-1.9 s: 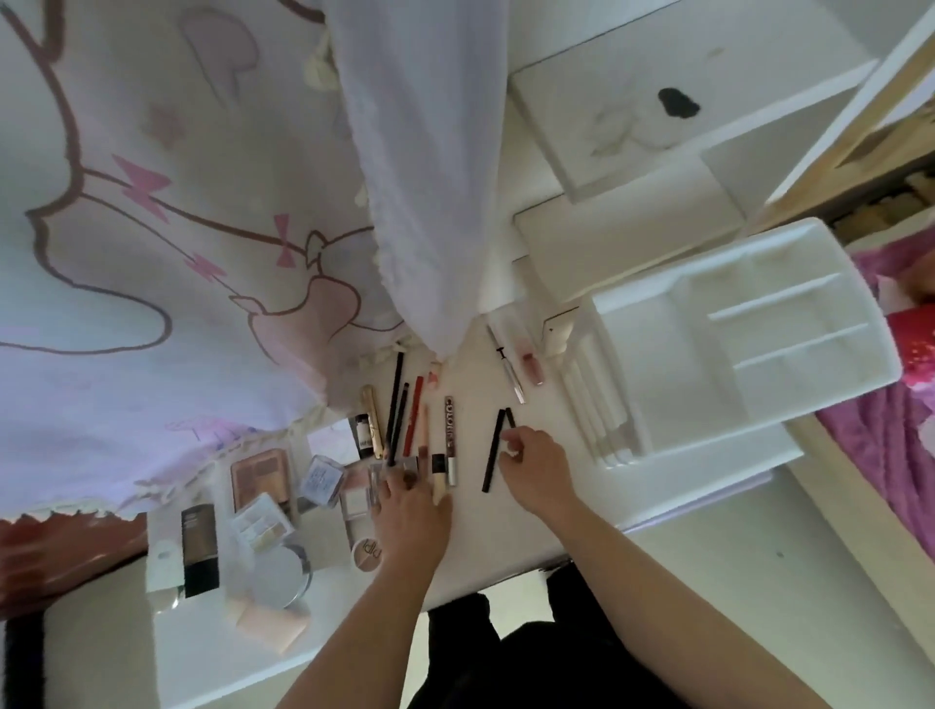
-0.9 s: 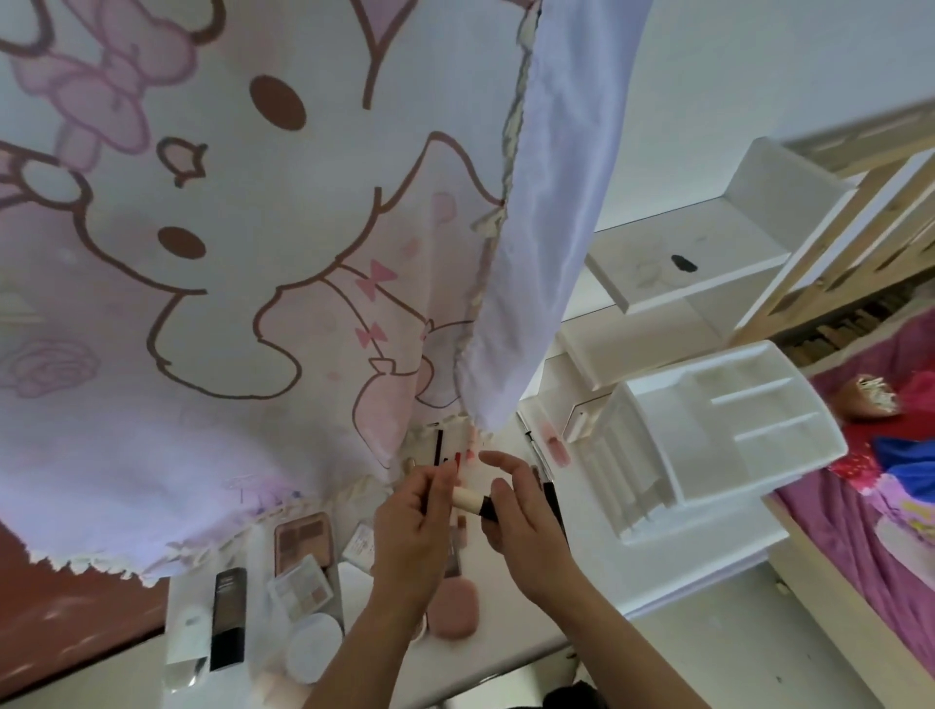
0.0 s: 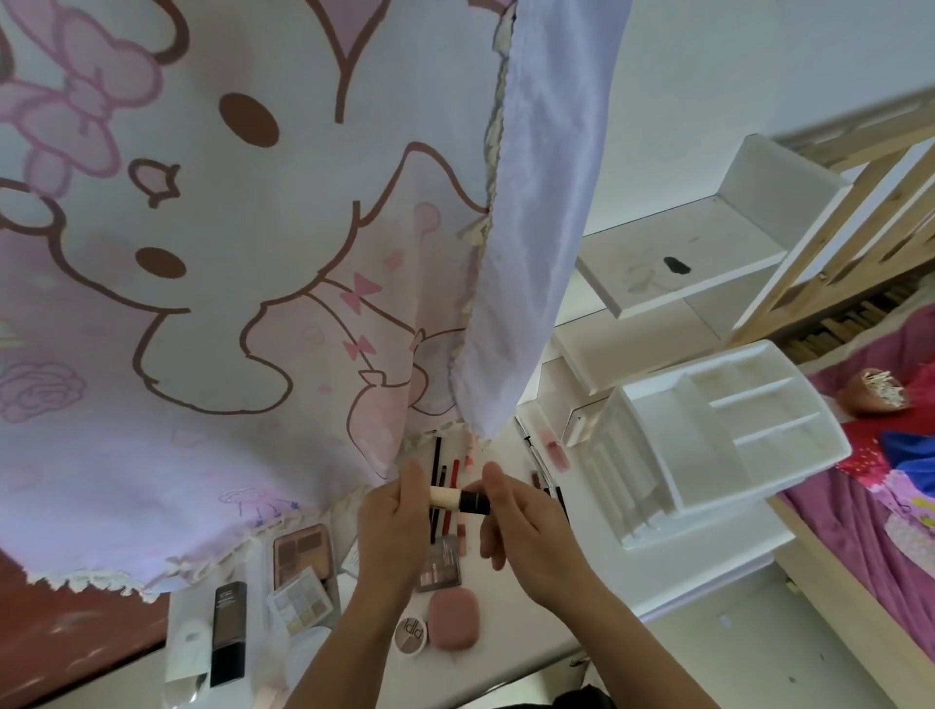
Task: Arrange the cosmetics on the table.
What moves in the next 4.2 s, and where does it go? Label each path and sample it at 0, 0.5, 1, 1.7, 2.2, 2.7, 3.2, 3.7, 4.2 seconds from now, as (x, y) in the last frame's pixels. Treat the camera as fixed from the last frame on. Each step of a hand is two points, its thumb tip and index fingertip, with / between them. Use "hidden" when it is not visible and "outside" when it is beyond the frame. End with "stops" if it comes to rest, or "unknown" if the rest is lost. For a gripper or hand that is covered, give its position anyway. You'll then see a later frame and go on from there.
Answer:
beige concealer tube with black cap: (457, 500) (454, 502) (439, 486) (476, 483) (486, 469) (508, 447) stops
slim pink lip gloss: (462, 532) (462, 532) (462, 532) (462, 532) (462, 532) (462, 532) (462, 532) (463, 502) (484, 517)
left hand: (418, 462)/(429, 513) (412, 460)/(424, 520) (401, 451)/(408, 509) (448, 463)/(468, 479) (481, 496)/(478, 485) (515, 462)/(502, 458) (474, 515)/(466, 508) (466, 512)/(459, 514) (474, 523)/(478, 518)
right hand: (482, 472)/(460, 500) (460, 523)/(466, 480) (483, 493)/(471, 477) (502, 492)/(498, 471) (548, 508)/(555, 493) (571, 561)/(567, 535) (552, 534)/(551, 510) (531, 570)/(532, 548) (527, 515)/(525, 522)

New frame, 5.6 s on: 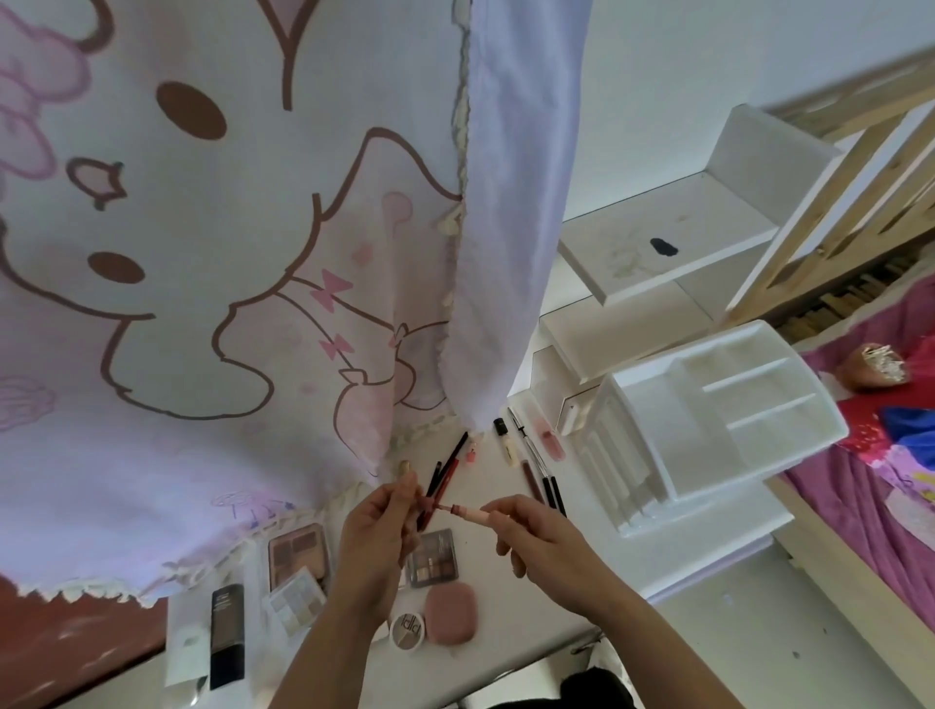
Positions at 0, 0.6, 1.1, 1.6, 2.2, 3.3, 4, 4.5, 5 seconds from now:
slim pink lip gloss: (467, 513) (486, 532) (506, 473) (489, 465) stops
brown makeup pen with white cap: (532, 484) (532, 484) (532, 484) (532, 484) (513, 493) (448, 497) (443, 497) (446, 502) (493, 498)
black eyeliner pen: (549, 494) (549, 494) (546, 504) (542, 513) hidden hidden hidden hidden (512, 530)
left hand: (410, 476)/(430, 501) (437, 487)/(455, 509) (441, 576)/(441, 569) (442, 581)/(444, 570) (431, 545)/(435, 540) (401, 471)/(413, 468) (392, 468)/(404, 466) (397, 465)/(406, 466) (454, 482)/(452, 494)
right hand: (493, 514)/(480, 518) (513, 556)/(502, 541) (523, 499)/(517, 513) (539, 521)/(551, 529) (523, 516)/(528, 539) (485, 497)/(476, 526) (483, 510)/(474, 523) (484, 525)/(480, 511) (524, 535)/(530, 542)

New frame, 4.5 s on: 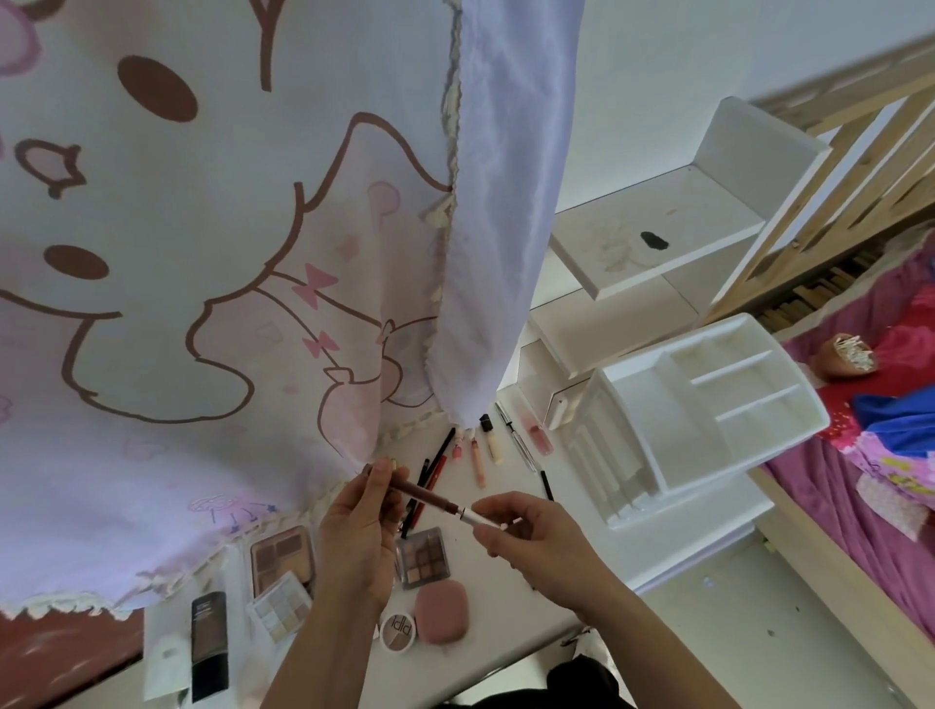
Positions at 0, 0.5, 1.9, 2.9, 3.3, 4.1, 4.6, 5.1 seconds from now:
brown makeup pen with white cap: (438, 503) (485, 497) (498, 446) stops
red eyeliner pen: (432, 479) (432, 479) (432, 479) (413, 507) (388, 519) (377, 512) (398, 497) (415, 517)
long black sharpened brow pencil: (438, 459) (438, 459) (385, 503) (402, 533) (472, 555) stops
slim black makeup pencil with silver band: (419, 481) (419, 481) (373, 511) (343, 555) (354, 542) (375, 516) stops
left hand: (387, 467)/(396, 468) (444, 481)/(442, 492) (370, 547)/(366, 539) (352, 544)/(344, 542) (365, 491)/(387, 490) (342, 490)/(357, 492) (388, 518)/(396, 514) (432, 522)/(441, 506)
right hand: (478, 525)/(473, 511) (516, 532)/(522, 539) (472, 528)/(469, 521) (428, 533)/(420, 543) (420, 529)/(404, 567) (471, 562)/(475, 566) (472, 518)/(456, 512) (486, 515)/(479, 498)

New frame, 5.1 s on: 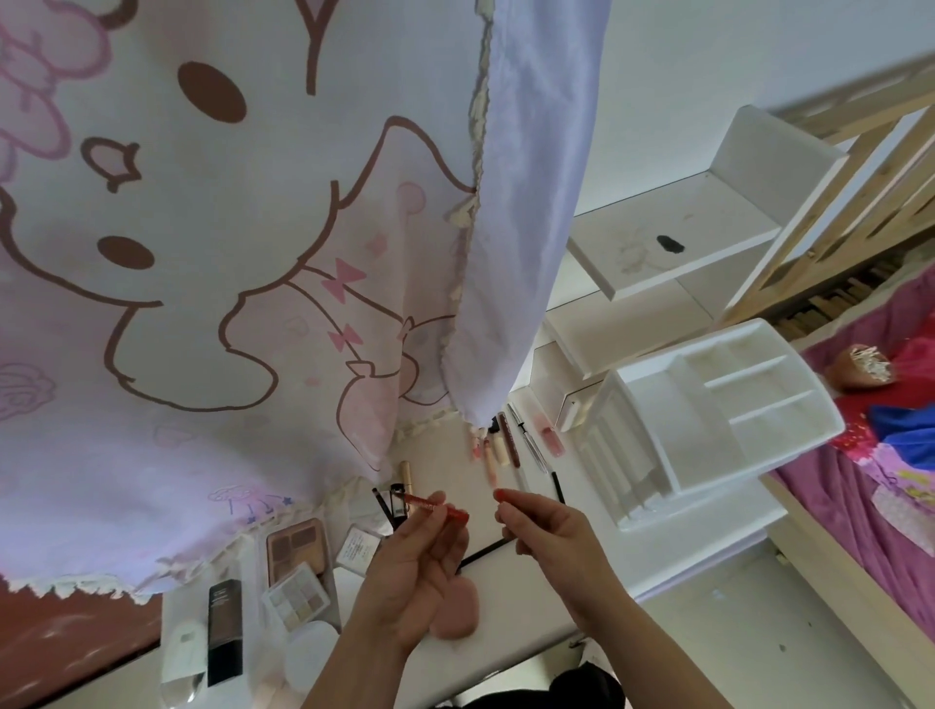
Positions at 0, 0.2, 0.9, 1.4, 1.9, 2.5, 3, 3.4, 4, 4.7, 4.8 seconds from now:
red eyeliner pen: (432, 507) (437, 505) (434, 507) (442, 509) (450, 513) (464, 505) (460, 474) stops
small red eyeliner cap: (500, 496) (491, 517) (486, 520) (509, 482) (512, 488) (529, 476) (481, 468) stops
long black sharpened brow pencil: (484, 551) (484, 551) (484, 551) (484, 551) (484, 551) (484, 551) (484, 551) (464, 562) (453, 530) (440, 523) (439, 521)
left hand: (448, 513)/(456, 498) (457, 512)/(456, 497) (457, 516)/(457, 497) (440, 527)/(456, 501) (438, 530)/(455, 497) (467, 521)/(470, 517) (466, 483)/(455, 479) (420, 522)/(427, 516) (391, 505)/(407, 500) (401, 490)/(424, 490) (397, 485)/(414, 485)
right hand: (501, 508)/(494, 492) (496, 528)/(486, 510) (490, 526)/(481, 507) (519, 488)/(507, 467) (525, 488)/(514, 477) (533, 487)/(528, 482) (483, 475)/(482, 476) (483, 557)/(474, 541) (466, 541)/(465, 557) (465, 536)/(461, 558) (461, 533)/(462, 552)

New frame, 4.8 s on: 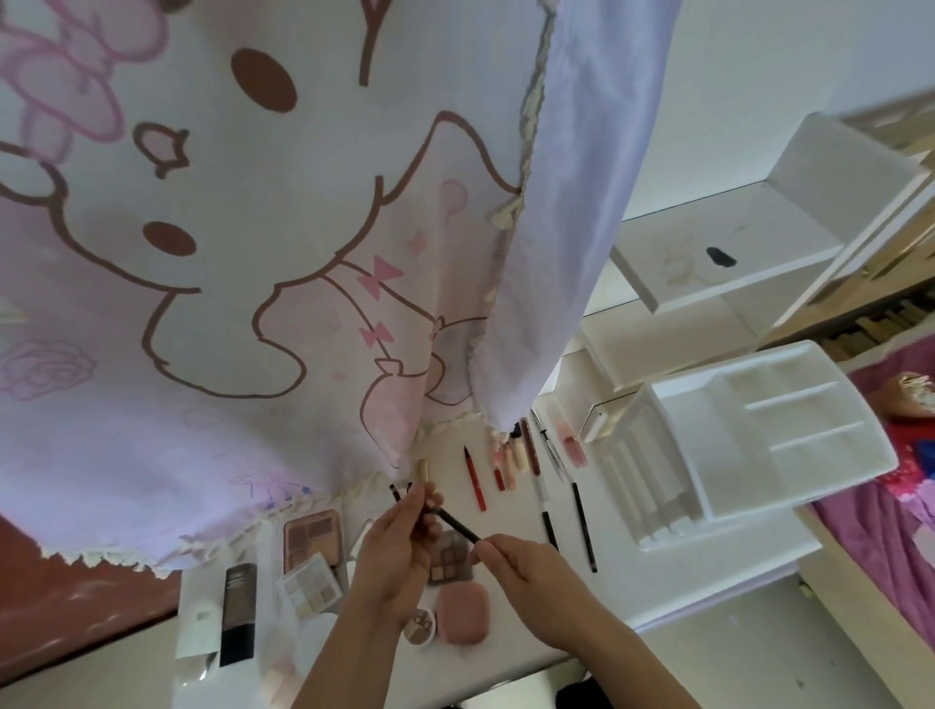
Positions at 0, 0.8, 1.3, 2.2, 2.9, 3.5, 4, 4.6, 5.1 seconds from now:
long black sharpened brow pencil: (457, 526) (536, 485) (539, 489) (489, 486) (497, 482) stops
black eyeliner pen: (549, 531) hidden hidden (556, 536) (501, 499) (474, 502) (498, 525) (520, 504) (537, 490)
small black pen cap: hidden hidden hidden hidden hidden hidden hidden (395, 467) (453, 500)
left hand: (418, 487)/(435, 488) (430, 496)/(449, 500) (456, 526)/(462, 524) (513, 537)/(504, 546) (482, 490)/(495, 506) (461, 488)/(466, 486) (476, 492)/(489, 493) (376, 454)/(388, 461) (450, 514)/(451, 492)
right hand: (480, 542)/(479, 561) (524, 483)/(506, 482) (525, 488)/(504, 492) (563, 593)/(564, 572) (515, 529)/(512, 533) (527, 502)/(510, 562) (515, 518)/(527, 577) (547, 524)/(549, 573) (546, 530)/(532, 529)

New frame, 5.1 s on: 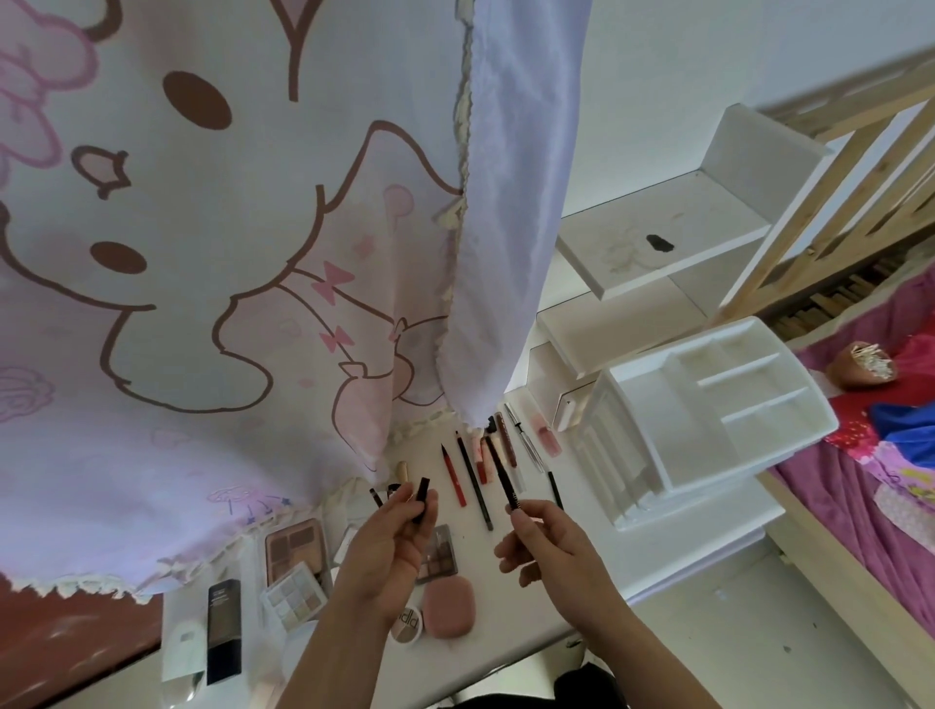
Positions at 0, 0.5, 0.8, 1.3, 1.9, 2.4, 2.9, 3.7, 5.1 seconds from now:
black eyeliner pen: (503, 477) (499, 475) (486, 494) (537, 523) (542, 501) stops
black eyeliner pen: (555, 491) (555, 491) (555, 491) (555, 491) (565, 487) (506, 457) (469, 495) (521, 499) (590, 487)
small black pen cap: (422, 493) (441, 493) (447, 499) (490, 529) (535, 506) stops
small black pen cap: hidden hidden hidden hidden hidden hidden hidden (452, 496) (573, 503)
left hand: (423, 509)/(423, 488) (438, 505)/(447, 492) (445, 516)/(440, 495) (496, 546)/(485, 540) (526, 519)/(520, 518) (479, 452)/(496, 454) (443, 466)/(450, 470) (439, 500)/(441, 498) (561, 526)/(557, 523)
right hand: (515, 514)/(501, 515) (513, 508)/(493, 507) (506, 522)/(495, 521) (543, 557)/(542, 549) (571, 533)/(580, 542) (522, 509)/(511, 521) (492, 517)/(500, 549) (543, 533)/(531, 531) (586, 537)/(589, 527)

